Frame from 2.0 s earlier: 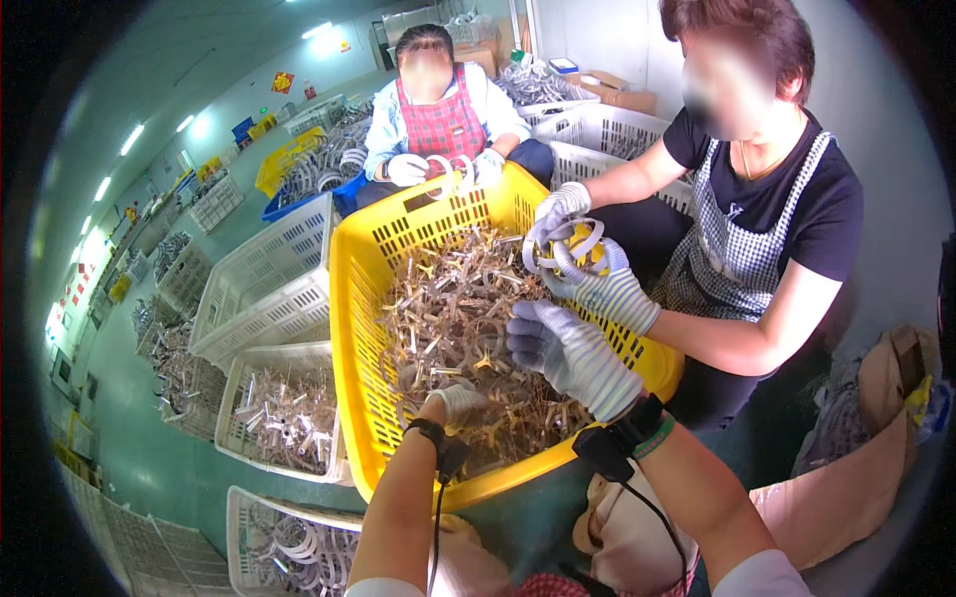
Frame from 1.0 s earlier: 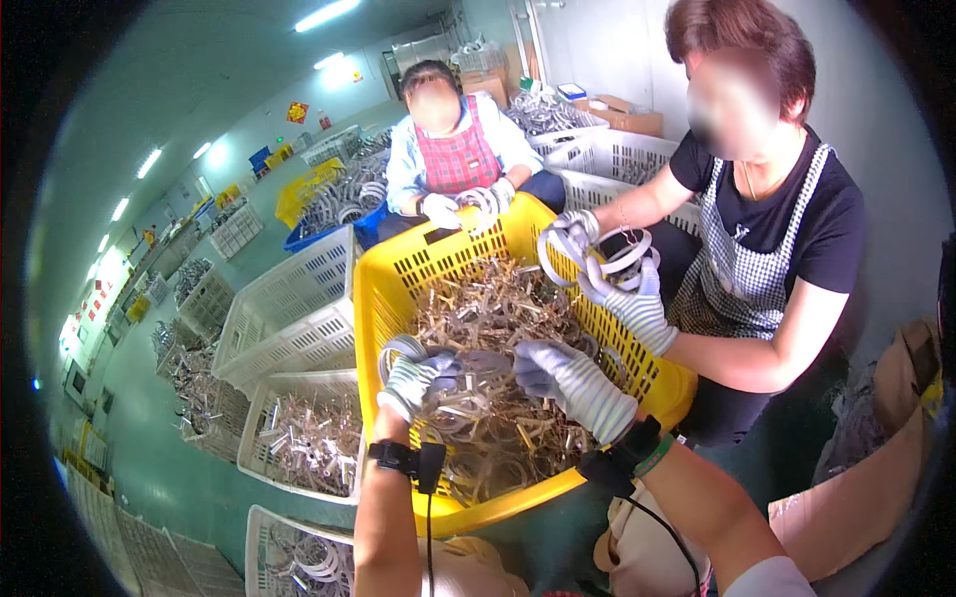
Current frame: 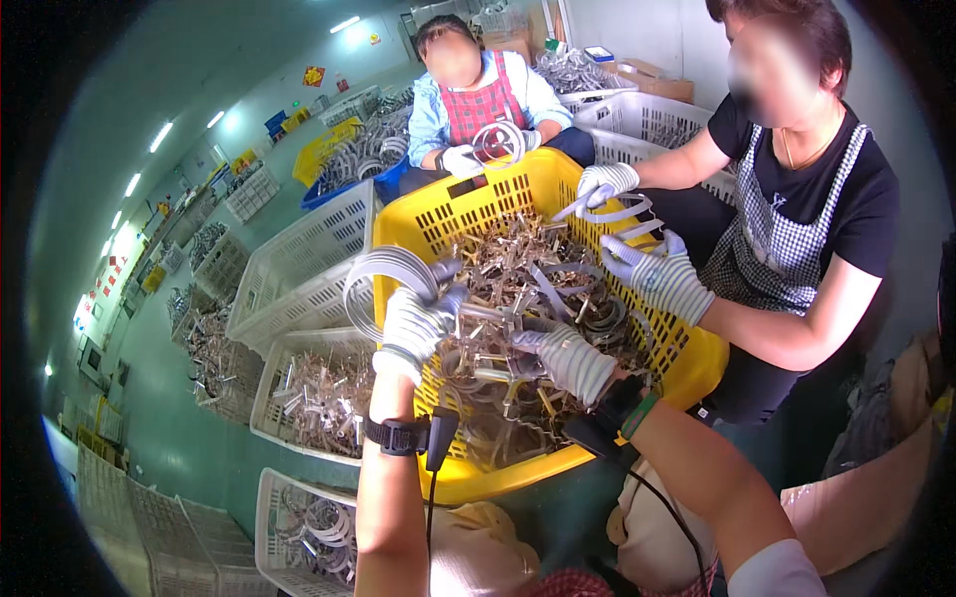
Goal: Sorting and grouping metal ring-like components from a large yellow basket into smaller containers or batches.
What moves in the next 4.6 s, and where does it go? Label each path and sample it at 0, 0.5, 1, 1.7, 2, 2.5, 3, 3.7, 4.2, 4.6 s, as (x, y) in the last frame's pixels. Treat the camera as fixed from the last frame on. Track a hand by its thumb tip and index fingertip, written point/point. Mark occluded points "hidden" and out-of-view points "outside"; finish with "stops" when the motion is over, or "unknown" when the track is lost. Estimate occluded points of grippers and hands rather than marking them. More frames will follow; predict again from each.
stack of silver metal rings: (388, 288) (398, 306) (380, 299) (416, 358) (397, 376) (471, 359) (443, 375) (378, 361) (393, 361) (421, 378)
wire rack with clipped-on rings: (500, 358) (491, 338) (500, 322) (523, 324) (496, 359) (529, 346) (527, 335) (487, 352) (511, 345) (530, 332)
left hand: (461, 290)/(456, 271) (461, 312)/(459, 303) (438, 300)/(438, 288) (472, 353)/(483, 357) (423, 356)/(442, 370) (500, 387)/(512, 371) (510, 385)/(512, 369) (409, 348)/(425, 344) (474, 379)/(456, 374) (504, 383)/(481, 321)
right hand: (513, 332)/(506, 328) (513, 337)/(505, 332) (536, 312)/(531, 307) (520, 319)/(492, 333) (500, 364)/(493, 371) (522, 354)/(500, 334) (568, 308)/(553, 311) (559, 380)/(555, 363) (564, 359)/(562, 344) (564, 357)/(563, 345)

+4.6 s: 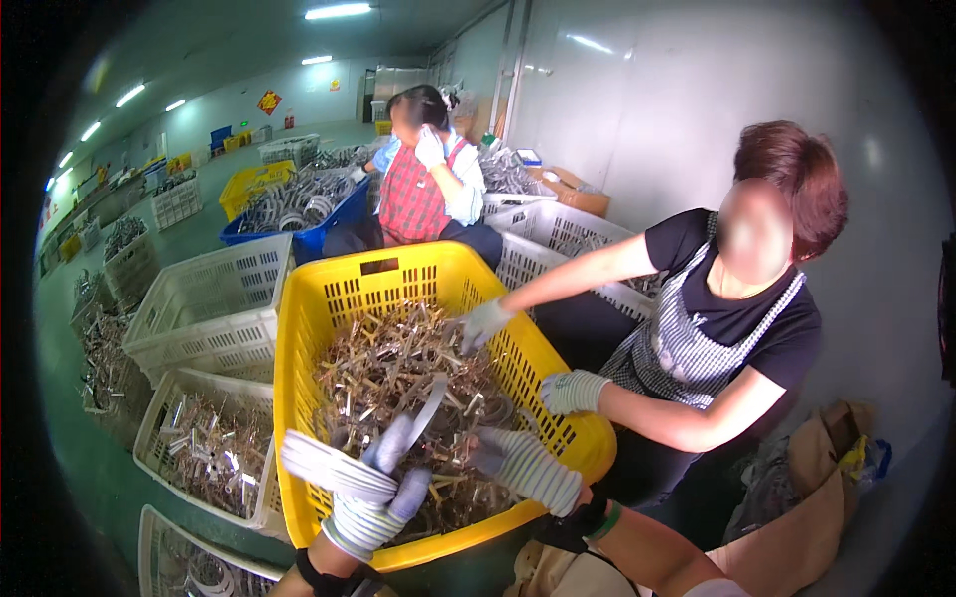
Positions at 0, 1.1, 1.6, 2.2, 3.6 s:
wire rack with clipped-on rings: (444, 433) (432, 433) (437, 452) (452, 448) (456, 438)
left hand: (418, 480)/(402, 419) (423, 492)/(376, 420) (438, 498)/(393, 421) (430, 480)/(411, 449) (407, 477)/(415, 470)
right hand: (473, 458)/(470, 446) (467, 448)/(451, 491) (473, 468)/(458, 484) (461, 468)/(451, 475) (464, 453)/(471, 436)

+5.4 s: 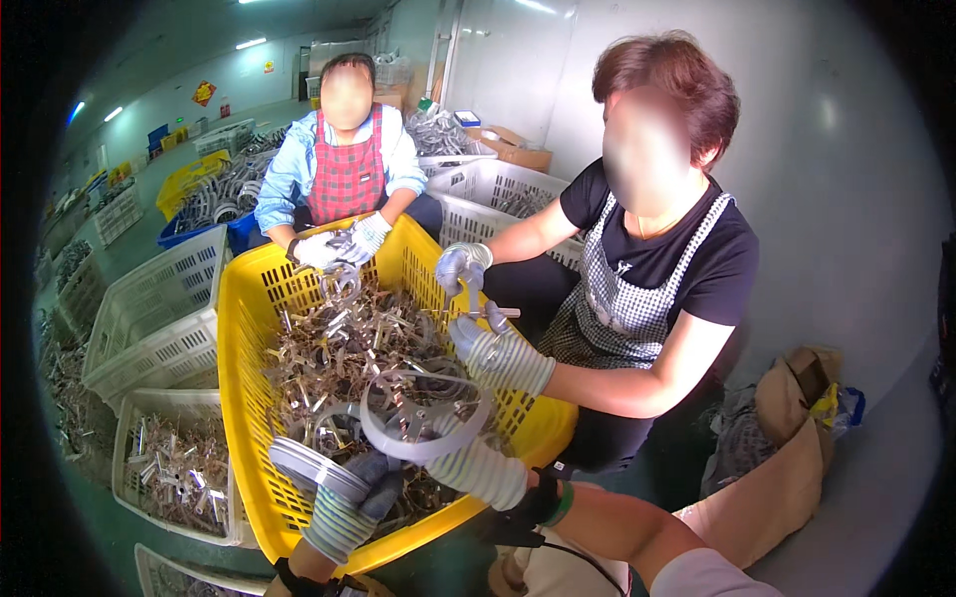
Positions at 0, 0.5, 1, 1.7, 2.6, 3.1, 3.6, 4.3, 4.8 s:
stack of silver metal rings: (317, 469) (298, 492) (309, 509) (239, 473) (232, 468) (253, 483) (256, 527) (262, 516) (278, 534)
wire rack with clipped-on rings: (423, 418) (396, 428) (397, 442) (362, 408) (356, 406) (373, 423) (366, 434) (369, 434) (366, 452)
left hand: (393, 487)/(398, 464) (377, 480)/(383, 464) (391, 501)/(398, 489) (270, 429)/(283, 421) (303, 441)/(300, 435) (341, 475)/(327, 456) (335, 488)/(307, 450) (318, 457)/(312, 438) (344, 475)/(333, 476)
right hand: (434, 443)/(414, 420) (432, 397)/(413, 383) (428, 401)/(415, 382) (420, 437)/(397, 403) (415, 419)/(408, 402) (421, 429)/(413, 418) (411, 447)/(405, 434) (423, 445)/(418, 426) (421, 453)/(417, 431)

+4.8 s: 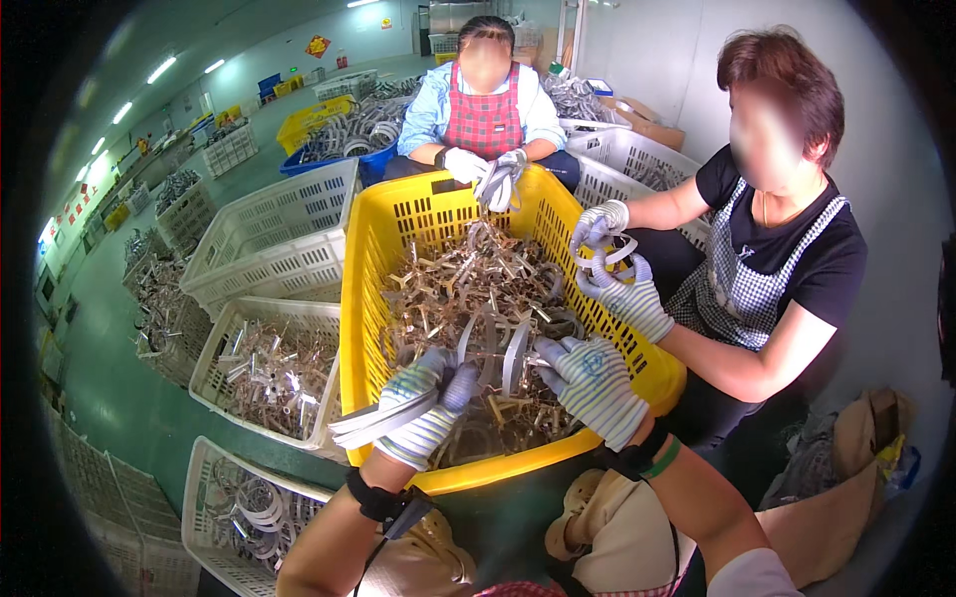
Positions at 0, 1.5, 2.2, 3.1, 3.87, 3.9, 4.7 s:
stack of silver metal rings: (382, 419) (379, 379) (375, 387) (428, 397) (395, 416) (393, 416) (356, 372)
wire rack with clipped-on rings: (494, 357) (508, 296) (493, 317) (524, 347) (557, 322) (563, 321) (496, 327)
left hand: (469, 373)/(457, 373) (456, 325)/(448, 303) (459, 342)/(444, 333) (504, 428)/(505, 439) (458, 380)/(472, 374) (455, 380)/(470, 373) (430, 330)/(439, 322)
right hand: (544, 369)/(545, 347) (535, 328)/(526, 336) (522, 343)/(505, 357) (502, 402)/(474, 383) (550, 336)/(527, 327) (551, 331)/(528, 323) (546, 366)/(537, 346)

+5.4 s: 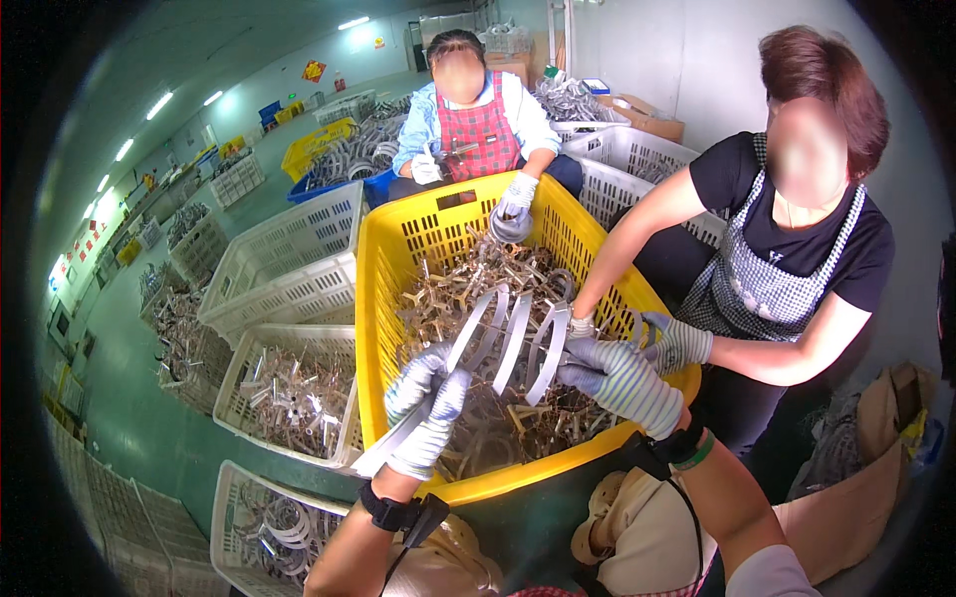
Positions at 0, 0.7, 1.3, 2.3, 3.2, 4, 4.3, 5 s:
stack of silver metal rings: (388, 443) (390, 450) (391, 445) (435, 440) (220, 592) (328, 579) (296, 582) (262, 379)
wire rack with clipped-on rings: (512, 346) (507, 352) (519, 350) (485, 348) (196, 531) (247, 503) (247, 503) hidden
left hand: (461, 378)/(456, 360) (472, 390)/(473, 372) (471, 401)/(451, 363) (518, 420)/(527, 411) (229, 543)/(231, 547) (371, 586)/(364, 575) (344, 584)/(347, 578) (289, 327)/(296, 319)
right hand: (563, 376)/(564, 360) (551, 383)/(554, 368) (556, 380)/(545, 395) (515, 413)/(494, 395) (567, 393)/(562, 392) (565, 395)/(570, 393) (556, 411)/(559, 404) (545, 434)/(548, 434)

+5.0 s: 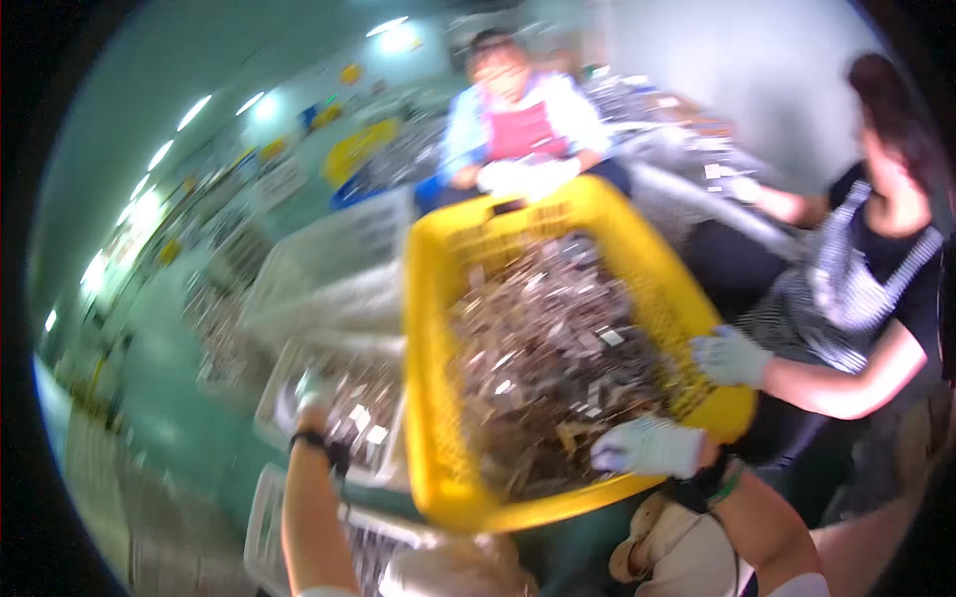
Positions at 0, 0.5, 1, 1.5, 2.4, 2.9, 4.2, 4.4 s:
stack of silver metal rings: (291, 403) (267, 406) (241, 409) (216, 412) (508, 453) (466, 453) (415, 486) (419, 484)
wire rack with a clipped-on ring: hidden hidden hidden hidden (556, 437) (558, 413) (556, 401) (557, 391)
left hand: (319, 347)/(326, 339) (376, 348)/(381, 342) (283, 363)/(284, 362) (240, 350)/(247, 351) (592, 495)/(587, 503) (542, 433)/(552, 425) (514, 460)/(506, 435) (530, 460)/(510, 435)
right hand: (601, 465)/(602, 462) (580, 447)/(585, 440) (568, 450)/(579, 442) (548, 451)/(554, 436) (552, 462)/(532, 443) (574, 404)/(558, 405) (604, 420)/(596, 395) (616, 405)/(606, 376)

